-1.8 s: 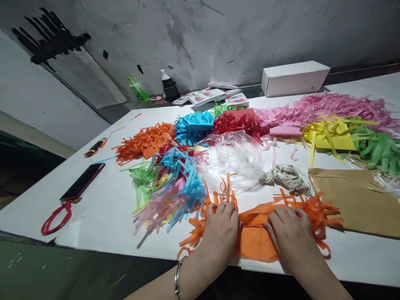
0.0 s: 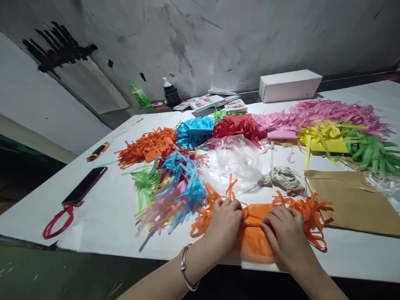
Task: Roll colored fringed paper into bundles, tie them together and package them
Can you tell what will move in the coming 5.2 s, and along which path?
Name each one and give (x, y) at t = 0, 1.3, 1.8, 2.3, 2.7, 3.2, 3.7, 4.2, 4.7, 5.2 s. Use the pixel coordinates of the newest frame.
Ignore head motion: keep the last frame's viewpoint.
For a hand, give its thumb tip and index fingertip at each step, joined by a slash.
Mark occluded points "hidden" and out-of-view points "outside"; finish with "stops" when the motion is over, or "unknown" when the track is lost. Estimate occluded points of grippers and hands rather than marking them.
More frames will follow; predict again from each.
orange fringed paper sheet: (252, 225) (255, 228) (257, 229) (259, 230) (258, 230) (254, 228) (253, 228) (253, 228) (251, 227) (250, 225)
left hand: (242, 221)/(244, 225) (242, 227)/(245, 233) (242, 227)/(244, 232) (245, 231)/(246, 234) (244, 229)/(246, 232) (242, 227)/(244, 231) (243, 227)/(245, 232) (241, 225)/(243, 228) stops
right hand: (265, 220)/(264, 228) (271, 231)/(266, 235) (275, 232)/(268, 230) (276, 230)/(272, 237) (277, 229)/(275, 233) (266, 231)/(259, 236) (269, 232)/(261, 237) (265, 225)/(263, 232) (262, 228)/(255, 234) (259, 227)/(253, 232)

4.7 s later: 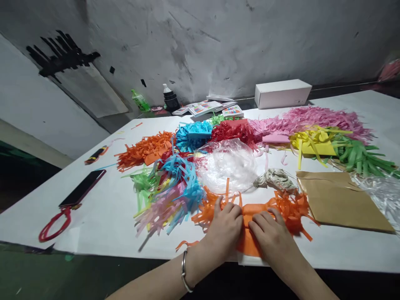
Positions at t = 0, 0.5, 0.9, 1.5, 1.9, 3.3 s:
orange fringed paper sheet: (248, 225) (247, 223) (247, 224) (249, 225) (252, 222) (275, 193)
left hand: (240, 222)/(240, 227) (239, 222)/(241, 226) (239, 223)/(242, 228) (240, 222)/(241, 225) (248, 229)/(245, 234) (229, 229)/(233, 229)
right hand: (257, 225)/(251, 232) (254, 224)/(249, 229) (256, 225)/(251, 231) (259, 223)/(258, 231) (259, 229)/(251, 234) (288, 208)/(276, 202)

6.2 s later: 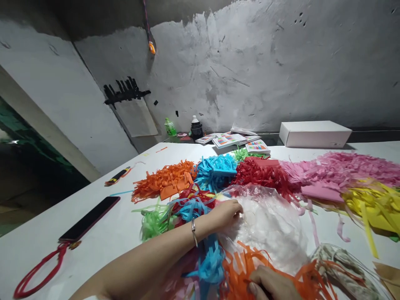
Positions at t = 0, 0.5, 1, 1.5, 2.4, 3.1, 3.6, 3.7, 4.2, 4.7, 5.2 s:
orange fringed paper sheet: hidden (258, 267) (258, 282) (255, 282) (207, 218) stops
left hand: (238, 217)/(243, 218) (261, 264)/(256, 256) (259, 297)/(265, 294) (251, 298)/(263, 293) outside outside outside outside outside outside outside

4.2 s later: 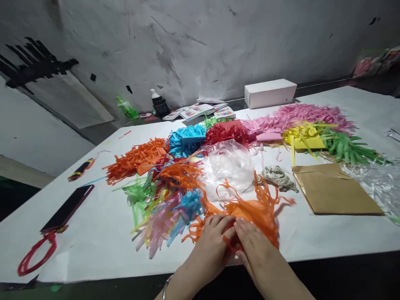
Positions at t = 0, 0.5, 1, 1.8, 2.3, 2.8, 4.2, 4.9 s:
orange fringed paper sheet: (247, 221) (252, 227) (252, 227) (246, 231) (239, 230) (242, 230) (235, 234) (237, 237)
left hand: (234, 242)/(243, 232) (235, 242)/(243, 232) (234, 243)/(241, 233) (227, 247)/(237, 239) (223, 237)/(230, 224) (225, 236)/(232, 234) (221, 234)/(227, 236) (232, 248)/(236, 242)
right hand: (246, 244)/(237, 226) (283, 237)/(275, 216) (285, 242)/(277, 223) (268, 234)/(262, 234) (254, 217)/(251, 222) (291, 216)/(284, 196) (250, 262)/(238, 258) (261, 253)/(248, 241)

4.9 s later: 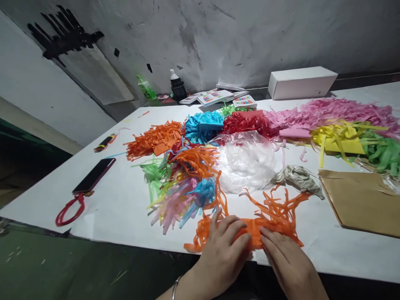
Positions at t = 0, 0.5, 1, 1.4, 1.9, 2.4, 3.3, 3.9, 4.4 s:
orange fringed paper sheet: (252, 232) (255, 233) (255, 229) (250, 228) (251, 232) (260, 234) (261, 257) (263, 255) (259, 252)
left hand: (245, 242)/(250, 237) (241, 239)/(248, 242) (237, 219)/(236, 227) (238, 221)/(236, 226) (248, 232)/(249, 237) (246, 230)/(246, 235) (253, 262)/(249, 261) (247, 253)/(248, 257) (246, 247)/(248, 252)
right hand: (274, 253)/(261, 238) (279, 243)/(271, 241) (275, 221)/(278, 231) (267, 234)/(259, 234) (260, 238)/(251, 238) (286, 238)/(280, 239) (281, 264)/(276, 269) (287, 256)/(280, 255) (281, 260)/(266, 255)

